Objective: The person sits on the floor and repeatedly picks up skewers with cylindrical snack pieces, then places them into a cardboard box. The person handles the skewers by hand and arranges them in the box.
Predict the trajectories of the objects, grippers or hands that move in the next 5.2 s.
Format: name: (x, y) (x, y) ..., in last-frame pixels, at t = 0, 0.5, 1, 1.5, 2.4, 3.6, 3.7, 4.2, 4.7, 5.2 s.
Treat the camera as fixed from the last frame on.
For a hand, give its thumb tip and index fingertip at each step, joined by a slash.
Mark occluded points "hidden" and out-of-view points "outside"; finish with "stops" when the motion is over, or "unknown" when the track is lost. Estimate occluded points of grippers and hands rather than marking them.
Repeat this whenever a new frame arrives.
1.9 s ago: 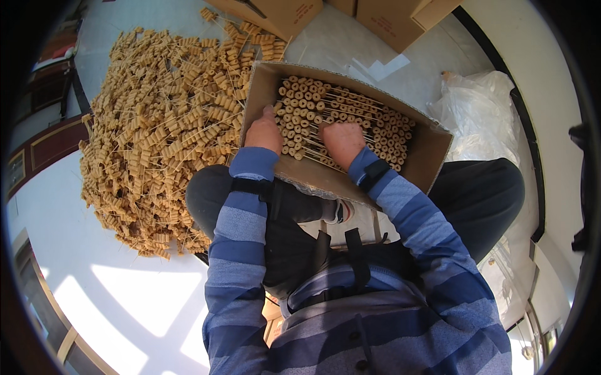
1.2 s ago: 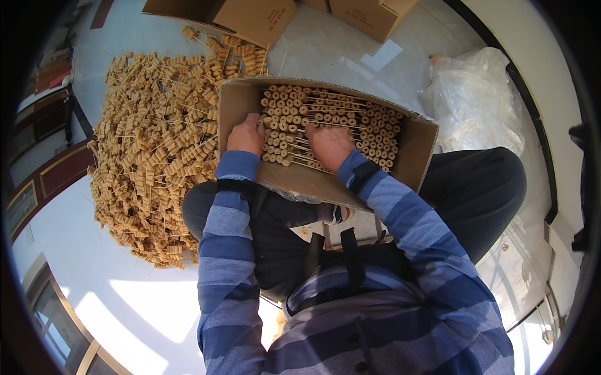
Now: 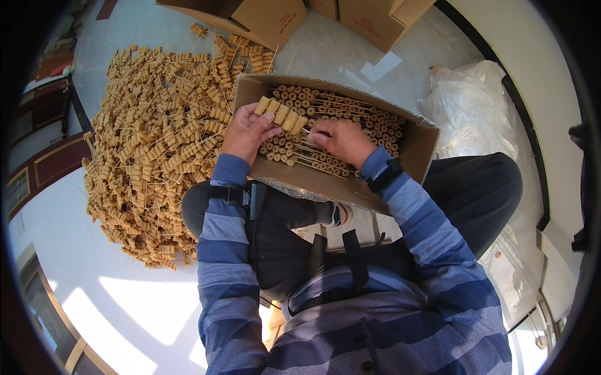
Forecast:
open cardboard box of skewers: (333, 139) (333, 139) (333, 139) (333, 139) (333, 139) (334, 129) stops
skewer of snack rolls: (282, 115) (279, 116) (276, 111) (296, 130) (296, 130) hidden hidden hidden hidden hidden
left hand: (269, 113)/(267, 104) (252, 107)/(265, 98) (247, 103)/(257, 97) (250, 116)/(248, 104) (293, 126)/(277, 114) (251, 119)/(242, 111) (253, 118)/(243, 110) (261, 120)/(251, 100) (293, 135)/(288, 119) (255, 119)/(249, 117)
right hand: (311, 138)/(315, 136) (307, 134)/(310, 135) (308, 128)/(313, 128) (322, 138)/(328, 138) (321, 135)/(319, 133) (323, 135)/(323, 133) (321, 135)/(320, 132) (309, 133)/(317, 132) (314, 121)/(323, 115) (308, 105)/(321, 88)

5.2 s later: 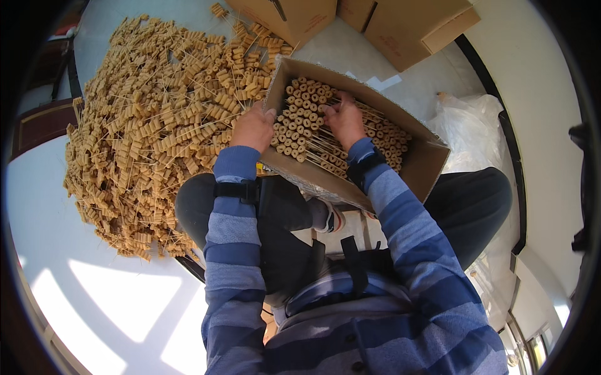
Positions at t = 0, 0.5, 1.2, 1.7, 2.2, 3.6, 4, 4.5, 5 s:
open cardboard box of skewers: (349, 131) (351, 132) (353, 132) (352, 131) (334, 137) (363, 113) (354, 123) (372, 122) (372, 122)
bunch of snack skewers: hidden hidden hidden hidden hidden hidden (182, 198) (208, 229) (228, 174)
left hand: (272, 109)/(263, 107) (272, 110)/(267, 107) (273, 112)/(261, 100) (160, 238)/(158, 228) (222, 222)/(223, 218) (198, 184)/(206, 184) (189, 202)/(196, 200) (257, 280)/(248, 276) (230, 229)/(220, 219)
right hand: (323, 107)/(337, 93) (332, 121)/(337, 122) (341, 138)/(349, 128) (361, 180)/(362, 168) (364, 177)/(358, 155) (368, 189)/(367, 172) (349, 187)/(349, 175) (221, 256)/(221, 262) (254, 209)/(247, 212)

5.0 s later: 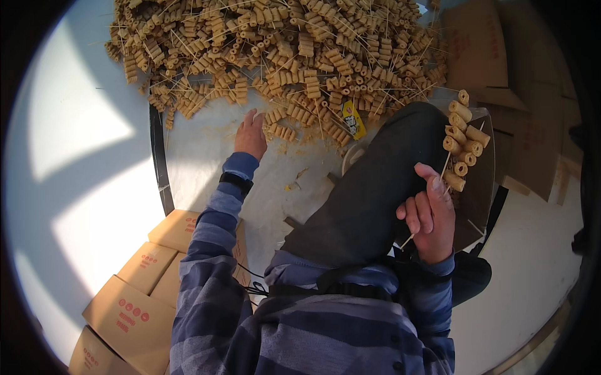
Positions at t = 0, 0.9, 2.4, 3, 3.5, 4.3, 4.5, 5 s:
bunch of snack skewers: (463, 142) (452, 135) (463, 200) (493, 236) (482, 244) (468, 247) (464, 245) (452, 245)
left hand: (262, 133)/(264, 115) (269, 151)/(265, 151) (421, 252)/(424, 242) (428, 258)/(424, 240) (470, 244)/(477, 208) (469, 260)/(478, 207) (470, 258)/(479, 203) (455, 221)/(469, 210)
right hand: (442, 178)/(419, 168) (430, 177)/(406, 177) (434, 241)/(414, 224) (464, 258)/(445, 255) (460, 269)/(434, 255) (440, 263)/(413, 276) (439, 271)/(411, 262) (430, 283)/(397, 274)

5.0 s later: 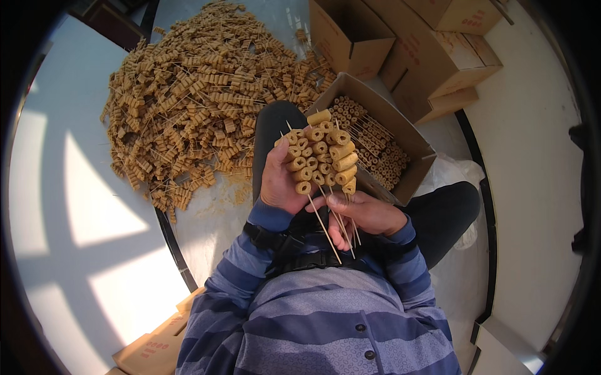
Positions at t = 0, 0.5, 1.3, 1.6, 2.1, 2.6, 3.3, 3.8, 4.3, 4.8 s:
bunch of snack skewers: (319, 155) (324, 151) (321, 155) (319, 158) (321, 153) (323, 152) (347, 131) (400, 170) (387, 181) (383, 181)
left hand: (279, 135)/(319, 129) (288, 140)/(317, 128) (279, 139)/(313, 126) (276, 141)/(313, 130) (283, 137)/(321, 125) (289, 133)/(332, 124) (324, 110)/(346, 100) (386, 182)/(404, 154) (376, 195)/(396, 174) (361, 181)/(392, 171)
right hand: (332, 195)/(310, 210) (340, 181)/(336, 193) (345, 184)/(332, 189) (340, 186)/(327, 199) (348, 177)/(354, 176) (342, 184)/(342, 188) (381, 175)/(379, 166) (463, 183)/(452, 176) (453, 176)/(443, 172) (448, 177)/(437, 174)

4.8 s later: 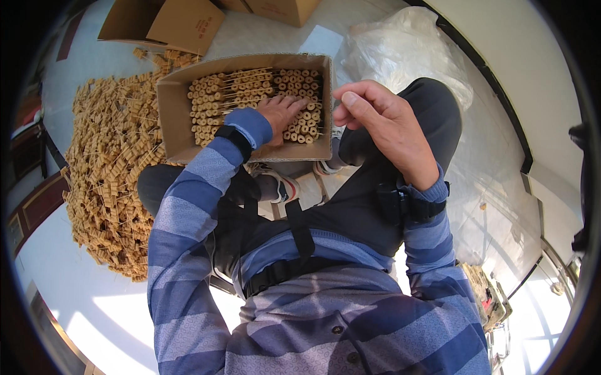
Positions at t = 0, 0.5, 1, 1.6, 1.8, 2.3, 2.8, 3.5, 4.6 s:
bunch of snack skewers: hidden hidden hidden hidden hidden hidden hidden (192, 241) (129, 233)
left hand: (279, 141)/(306, 100) (281, 128)/(304, 100) (305, 113)/(310, 91) (193, 235)/(194, 230) (199, 248)/(202, 246) (176, 249)/(185, 250) (182, 259)/(189, 252) (191, 235)/(197, 235) (176, 282)/(196, 296)
right hand: (350, 93)/(335, 96) (344, 92)/(329, 95) (344, 90)/(336, 92) (257, 130)/(260, 128) (231, 140)/(239, 138) (215, 139)/(229, 138) (230, 121)/(246, 118) (230, 123)/(244, 117) (156, 276)/(164, 270)

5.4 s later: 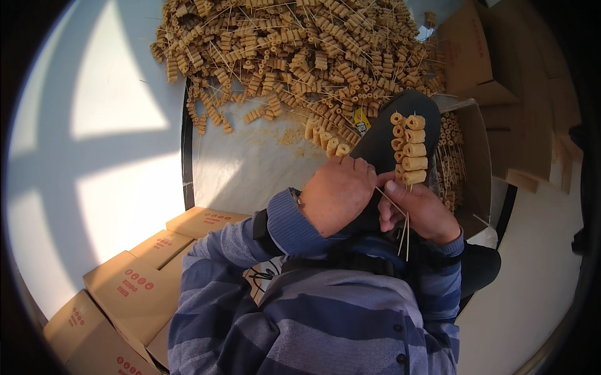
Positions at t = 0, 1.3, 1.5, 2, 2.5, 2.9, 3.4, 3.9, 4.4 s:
bunch of snack skewers: (409, 150) (407, 117) (409, 117) (414, 116) (428, 120) (453, 160) (493, 194) (483, 195) (471, 192)
left hand: (356, 189)/(364, 169) (279, 123)/(281, 125) (287, 113)/(289, 116) (290, 99)/(293, 105) (328, 131)/(331, 138) (420, 221)/(415, 230) (431, 243)/(425, 230) (469, 199)/(469, 176) (466, 195)/(471, 173)
right hand: (390, 182)/(373, 195) (403, 151)/(382, 165) (406, 154)/(384, 165) (406, 153)/(384, 161) (409, 151)/(387, 149) (446, 204)/(412, 192) (468, 221)/(451, 224) (457, 223)/(441, 226) (445, 221)/(424, 219)

